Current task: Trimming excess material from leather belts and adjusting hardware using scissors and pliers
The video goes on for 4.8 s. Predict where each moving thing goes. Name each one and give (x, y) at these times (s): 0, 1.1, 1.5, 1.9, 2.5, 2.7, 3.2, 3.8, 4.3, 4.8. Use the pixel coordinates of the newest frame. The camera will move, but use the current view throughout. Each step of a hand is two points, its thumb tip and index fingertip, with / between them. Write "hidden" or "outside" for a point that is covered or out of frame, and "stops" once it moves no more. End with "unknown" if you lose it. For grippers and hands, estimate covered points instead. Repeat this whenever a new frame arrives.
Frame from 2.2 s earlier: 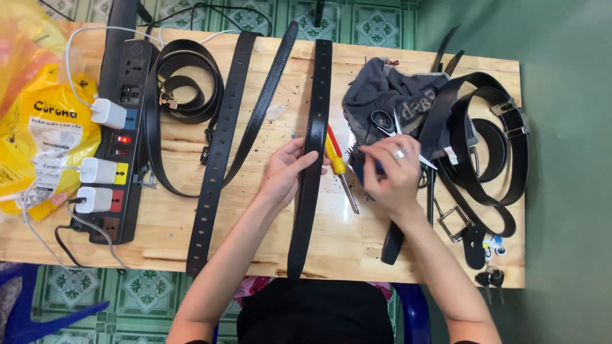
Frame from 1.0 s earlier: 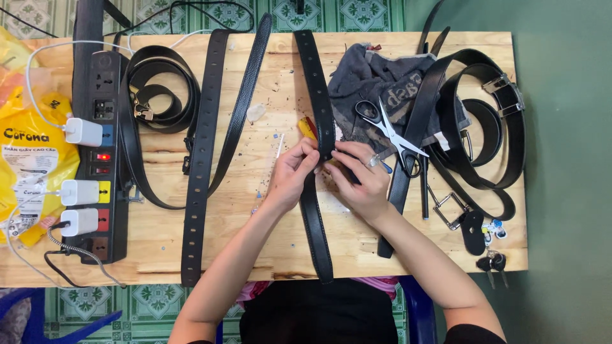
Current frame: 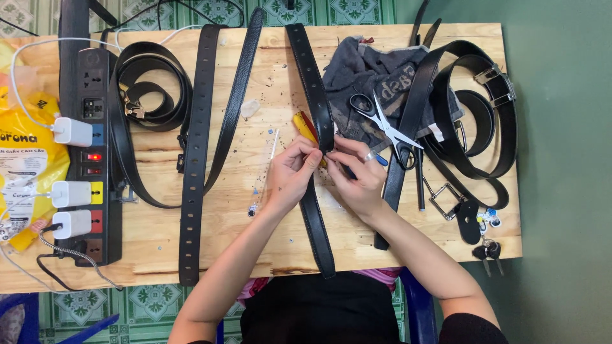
black leather belt strap: (317, 155) (318, 156) (322, 156) (323, 158) (328, 160) (331, 159) (332, 159) (329, 158) (324, 156) (324, 155)
left hand: (321, 148)/(321, 158) (319, 148)/(324, 160) (323, 150)/(322, 150) (329, 154)/(327, 154) (335, 161)/(334, 156) (334, 159)/(334, 155) (333, 158)/(335, 156) (321, 149)/(325, 142) (314, 143)/(316, 145) (310, 143)/(299, 135)
right hand: (329, 154)/(329, 155) (334, 153)/(335, 155) (333, 153)/(335, 153) (333, 154)/(337, 155) (335, 155)/(342, 160) (337, 156)/(343, 160) (343, 157)/(347, 161) (353, 153)/(344, 157) (345, 146)/(345, 149) (329, 170)/(340, 142)

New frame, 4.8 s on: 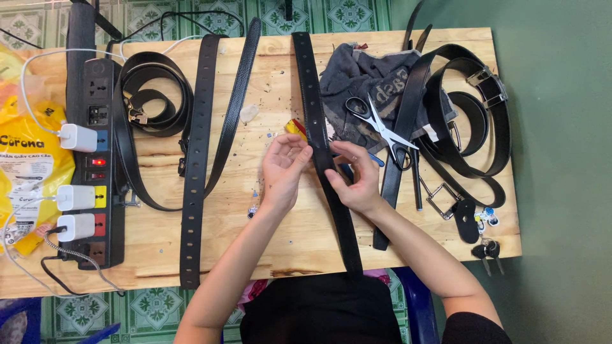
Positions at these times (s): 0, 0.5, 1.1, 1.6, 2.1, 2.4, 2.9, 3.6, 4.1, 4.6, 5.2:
black leather belt strap: (321, 156) (321, 156) (325, 156) (318, 153) (310, 159) (308, 153) (297, 151) stops
black-handled scissors: (384, 132) (384, 132) (384, 132) (384, 132) (384, 132) (384, 132) (381, 127) (345, 166) (342, 168) stops
left hand: (308, 145)/(297, 137) (313, 150)/(303, 137) (318, 153)/(306, 132) (308, 147)/(297, 129) (311, 153)/(315, 140) (305, 148)/(312, 133) (297, 141)/(304, 129) (307, 148)/(311, 142) (308, 148)/(310, 146) stops
right hand: (326, 170)/(337, 143) (324, 163)/(329, 139) (332, 164)/(337, 137) (328, 170)/(324, 138) (332, 202)/(306, 145) (355, 145)/(345, 141) (381, 133)/(382, 124) (332, 163)/(337, 151) (333, 167)/(339, 160) stops

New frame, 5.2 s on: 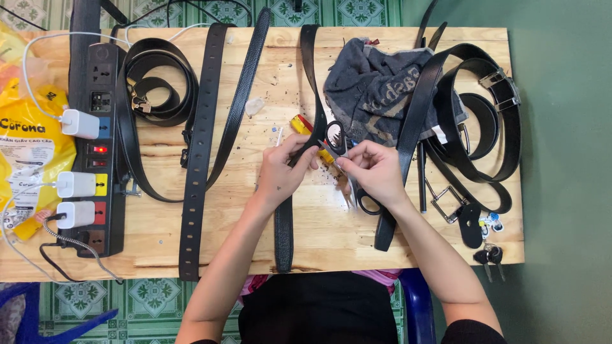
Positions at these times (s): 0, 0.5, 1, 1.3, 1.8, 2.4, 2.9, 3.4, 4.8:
black leather belt strap: (303, 149) (309, 148) (312, 147) (310, 147) (297, 148) (290, 153) (287, 156) (287, 154) (282, 154)
black-handled scissors: (346, 168) (343, 166) (345, 165) (350, 163) (341, 155) (318, 161) (317, 156) (304, 155) (283, 153)
left hand: (317, 148)/(320, 143) (315, 150)/(318, 140) (317, 150)/(321, 137) (319, 146)/(319, 134) (307, 144)/(307, 137) (301, 146)/(301, 135) (294, 146)/(295, 132) (295, 145)/(295, 119) (287, 144)/(285, 119)
right hand: (338, 162)/(342, 160) (338, 163)/(340, 162) (339, 157)/(344, 156) (347, 149)/(355, 152) (354, 172)/(355, 128) (363, 186)/(349, 149) (346, 171)/(348, 164) (337, 158)/(343, 163) (334, 153)/(325, 149)

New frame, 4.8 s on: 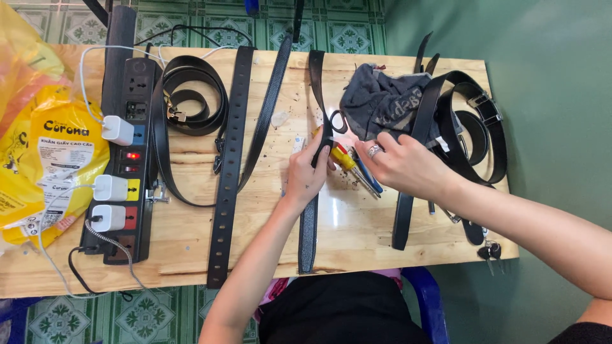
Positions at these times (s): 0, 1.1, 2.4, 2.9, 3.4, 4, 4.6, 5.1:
black leather belt strap: (318, 156) (311, 155) (318, 154) (321, 156) (321, 156) (322, 156) (324, 156) (331, 157)
black-handled scissors: (354, 141) (350, 122) (355, 122) (356, 128) (357, 136) (357, 133) (355, 133) (371, 135)
left hand: (323, 147)/(323, 124) (317, 145)/(315, 121) (317, 136)/(323, 120) (321, 137)/(326, 123) (318, 140)/(324, 122) (321, 142)/(326, 124) (318, 141)/(322, 124) (324, 144)/(329, 122)
right hand: (375, 151)/(367, 147) (371, 118)/(374, 105) (363, 117)/(365, 116) (362, 128)/(370, 129) (379, 152)/(364, 136) (371, 139)/(368, 136) (370, 131)/(369, 129) (369, 135)/(378, 139)

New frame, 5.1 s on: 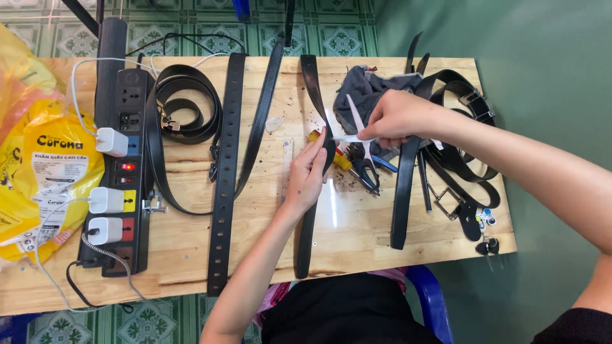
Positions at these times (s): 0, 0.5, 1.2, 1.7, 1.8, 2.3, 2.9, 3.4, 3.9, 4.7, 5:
black leather belt strap: (326, 161) (326, 159) (330, 156) (328, 157) (327, 156) (327, 157) (327, 159) (340, 159) (334, 158) (331, 159) (329, 158)
left hand: (319, 148)/(323, 127) (319, 148)/(324, 128) (323, 151)/(329, 129) (320, 152)/(327, 130) (319, 150)/(326, 128) (320, 151)/(327, 130) (319, 152)/(325, 129) (332, 159)/(336, 134) (327, 158)/(332, 135) (322, 157)/(328, 135) (321, 157)/(327, 134)
right hand: (363, 138)/(372, 142) (380, 135)/(382, 136) (380, 146)/(368, 125) (406, 169)/(375, 141) (410, 180)/(372, 138) (386, 149)/(370, 138) (372, 144)/(362, 137) (372, 134)/(380, 140) (383, 135)/(384, 140) (378, 152)/(370, 133) (380, 142)/(370, 138)

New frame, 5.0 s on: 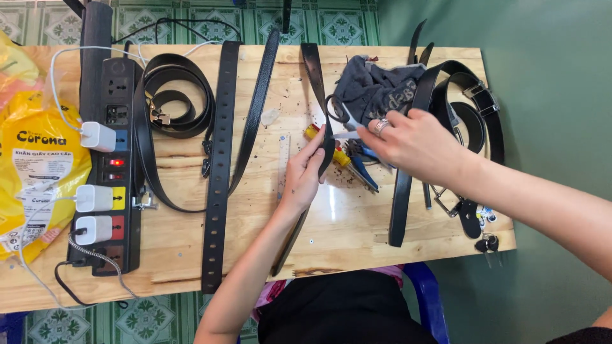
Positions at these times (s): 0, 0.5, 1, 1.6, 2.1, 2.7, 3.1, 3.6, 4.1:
black leather belt strap: (327, 155) (330, 155) (328, 155) (329, 153) (325, 154) (315, 153) (322, 153) (334, 151) (352, 149)
black-handled scissors: (361, 134) (365, 141) (362, 141) (370, 144) (370, 142) (407, 128) (399, 119) (404, 115) (404, 115)
left hand: (318, 154)/(325, 129) (322, 153)/(329, 129) (320, 154)/(326, 129) (331, 157)/(328, 130) (325, 152)/(320, 144) (317, 144)/(319, 131) (325, 148)/(326, 138) (331, 155)/(333, 153) (345, 148)/(354, 153)
right hand: (381, 140)/(370, 135) (367, 142)/(374, 151) (373, 141)/(374, 140) (372, 149)/(370, 140) (377, 153)/(371, 138) (425, 131)/(416, 127) (402, 128)/(394, 123) (368, 174)/(381, 160) (363, 148)/(364, 143)

